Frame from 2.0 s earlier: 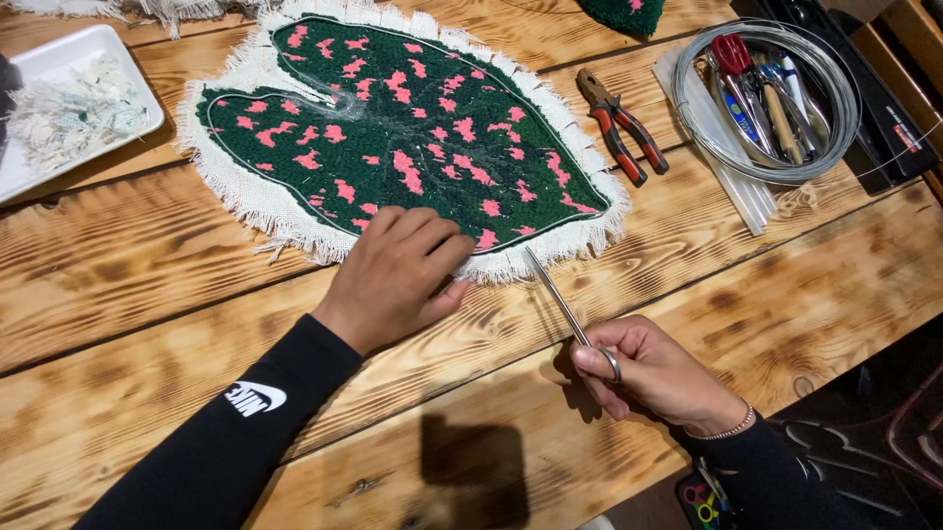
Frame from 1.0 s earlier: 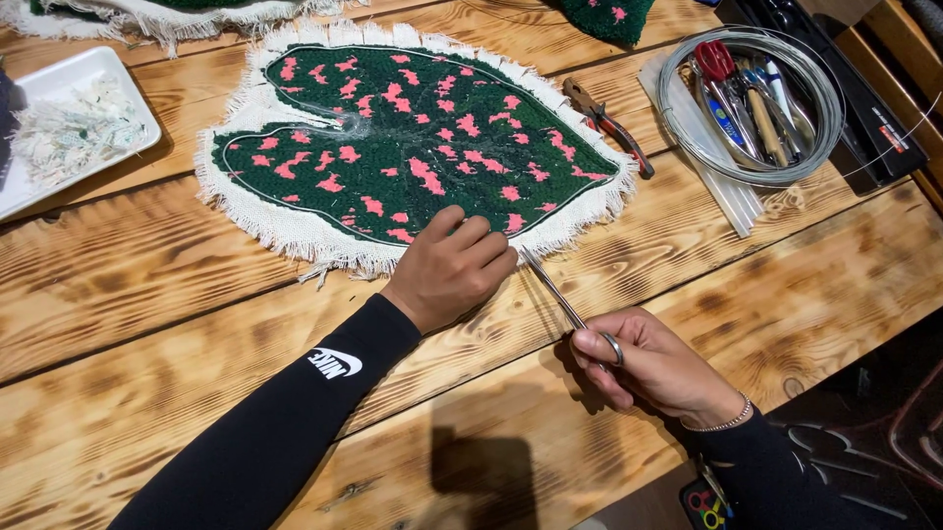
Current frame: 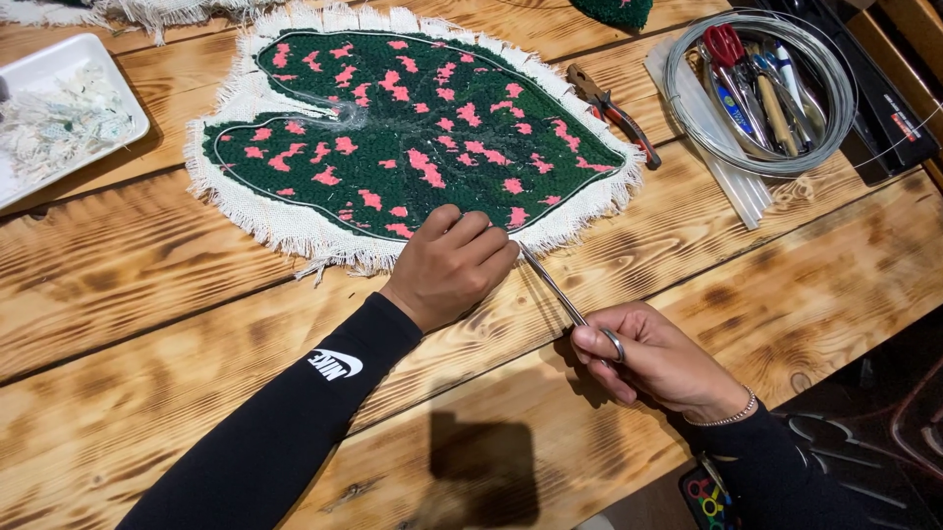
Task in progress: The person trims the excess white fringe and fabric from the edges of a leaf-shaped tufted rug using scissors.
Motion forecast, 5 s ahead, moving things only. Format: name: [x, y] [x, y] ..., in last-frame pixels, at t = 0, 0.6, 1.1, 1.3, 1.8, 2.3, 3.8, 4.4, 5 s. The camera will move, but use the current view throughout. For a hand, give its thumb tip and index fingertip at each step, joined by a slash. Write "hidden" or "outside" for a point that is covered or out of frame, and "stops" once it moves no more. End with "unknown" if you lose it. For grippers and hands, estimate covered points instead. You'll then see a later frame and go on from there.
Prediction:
silver metal scissors: [572, 309] [567, 309] [568, 307] [567, 307] [566, 306] [565, 306] [565, 304] [562, 304] [559, 327]
left hand: [506, 254]/[500, 254] [508, 256]/[509, 247] [510, 256]/[504, 253] [510, 257]/[505, 254] [510, 257]/[504, 254] [511, 258]/[500, 259] [510, 260]/[498, 262] [510, 262]/[498, 262] [466, 269]/[481, 252]
right hand: [579, 326]/[599, 370] [571, 328]/[590, 370] [577, 322]/[593, 366] [575, 322]/[595, 366] [569, 327]/[592, 367] [571, 324]/[594, 365] [571, 322]/[591, 361] [567, 320]/[591, 360] [570, 344]/[570, 390]

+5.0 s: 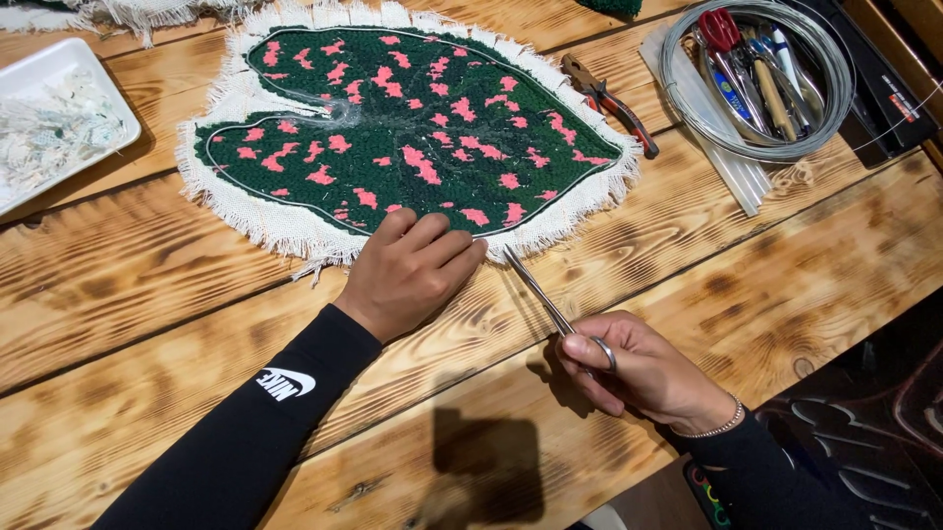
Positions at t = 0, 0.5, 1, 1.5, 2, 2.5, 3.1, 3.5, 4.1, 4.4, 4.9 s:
silver metal scissors: [558, 315] [537, 314] [533, 317] [535, 317] [533, 316] stops
right hand: [570, 332]/[571, 378] [545, 333]/[559, 376] [537, 336]/[541, 379] [540, 339]/[546, 378] [537, 336]/[556, 376] [531, 336]/[555, 377] [530, 331]/[552, 373] [527, 333]/[555, 377] [534, 333]/[558, 379] [533, 333]/[545, 378] [533, 331]/[558, 377]

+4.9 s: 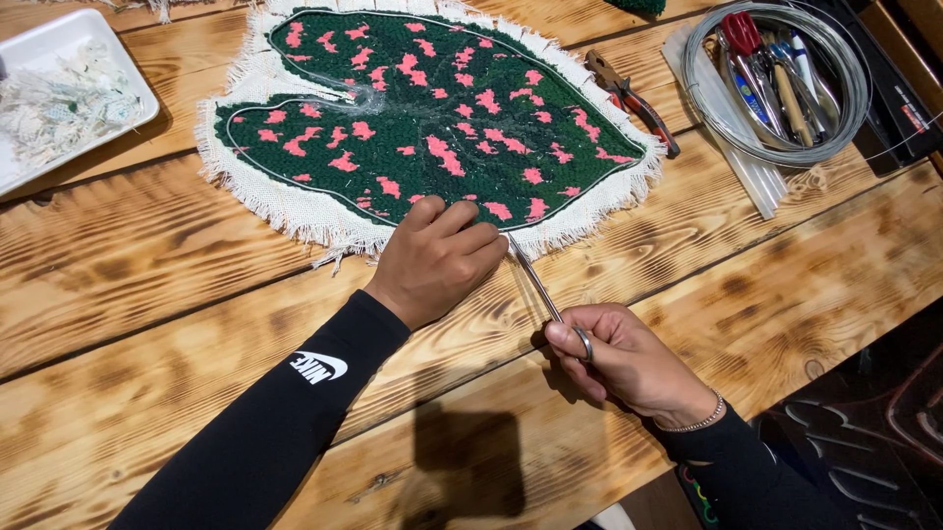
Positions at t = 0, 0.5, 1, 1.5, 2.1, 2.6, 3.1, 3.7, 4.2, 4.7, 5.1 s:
green and pink leaf-shaped tufted rug: [432, 122] [432, 123] [431, 122] [431, 123] [432, 121] [449, 125] stops
silver metal scissors: [550, 305] [550, 305] [549, 302] [551, 301] [557, 306] [587, 292] [581, 299] [575, 297] stops
left hand: [496, 250]/[493, 247] [497, 249]/[492, 248] [498, 250]/[491, 249] [498, 250]/[490, 248] [486, 254]/[485, 250] [501, 244]/[501, 242] [505, 247]/[510, 239] stops
right hand: [555, 323]/[579, 369] [552, 326]/[577, 368] [553, 323]/[574, 365] [556, 321]/[572, 360] [560, 322]/[581, 363] [594, 318]/[612, 364] [588, 316]/[606, 358] [582, 318]/[599, 358] [572, 323]/[592, 359] [570, 320]/[588, 356] [573, 317]/[588, 353]

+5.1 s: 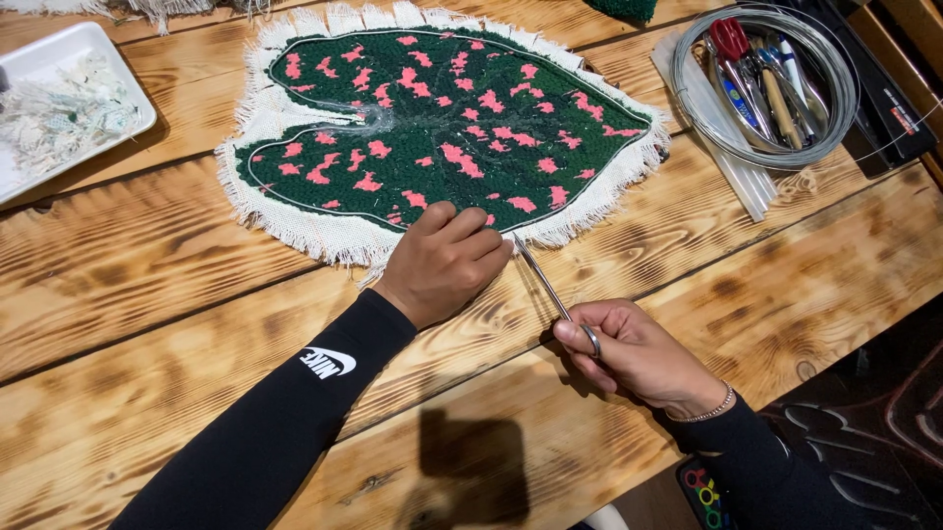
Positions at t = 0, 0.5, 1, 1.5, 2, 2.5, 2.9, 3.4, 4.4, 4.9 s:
silver metal scissors: [558, 302] [558, 302] [557, 299] [558, 300] [557, 300] [558, 299] [555, 296] [556, 301] [536, 310] [532, 309]
left hand: [496, 260]/[503, 244] [495, 255]/[501, 242] [495, 255]/[504, 241] [495, 253]/[499, 244] [498, 252]/[493, 248] [498, 253]/[490, 252] [499, 253]/[489, 254] [500, 253]/[490, 252] [462, 261]/[467, 252] [467, 259]/[472, 251]
right hand: [562, 322]/[577, 358] [563, 323]/[574, 359] [562, 320]/[577, 358] [565, 320]/[583, 359] [561, 318]/[577, 355] [565, 318]/[578, 353] [560, 314]/[579, 354] [559, 317]/[574, 355] [548, 330]/[569, 375] [539, 324]/[557, 370]

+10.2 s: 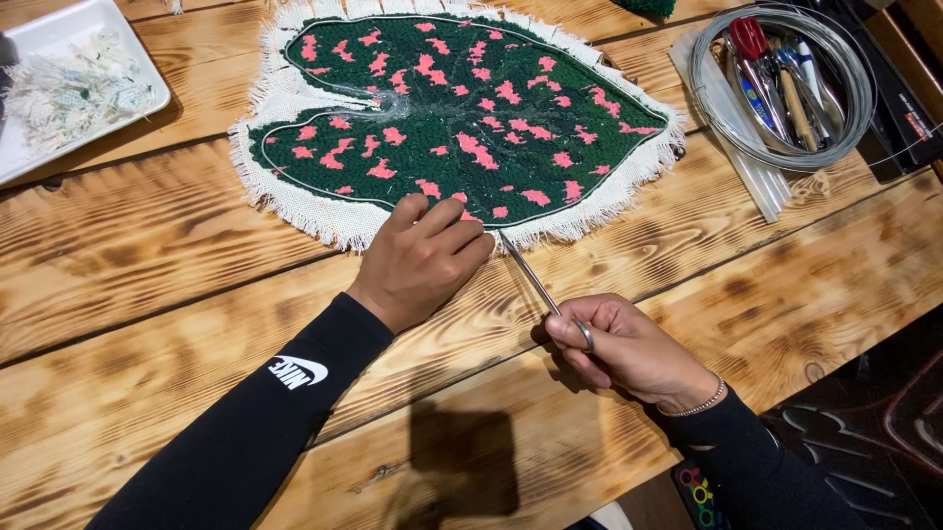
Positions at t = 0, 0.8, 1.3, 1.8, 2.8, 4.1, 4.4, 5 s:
silver metal scissors: [547, 296] [568, 311] [554, 311] [546, 310] [548, 311] [546, 304] [546, 303] [553, 308]
left hand: [475, 249]/[481, 241] [480, 264]/[486, 253] [483, 265]/[494, 248] [484, 263]/[495, 247] [481, 262]/[489, 252] [485, 261]/[481, 260] [487, 262]/[482, 260] [470, 268]/[466, 263]
right hand: [555, 318]/[571, 355] [578, 332]/[590, 371] [558, 331]/[577, 372] [548, 331]/[564, 369] [549, 333]/[574, 371] [551, 325]/[574, 365] [548, 322]/[572, 364] [564, 327]/[580, 368]

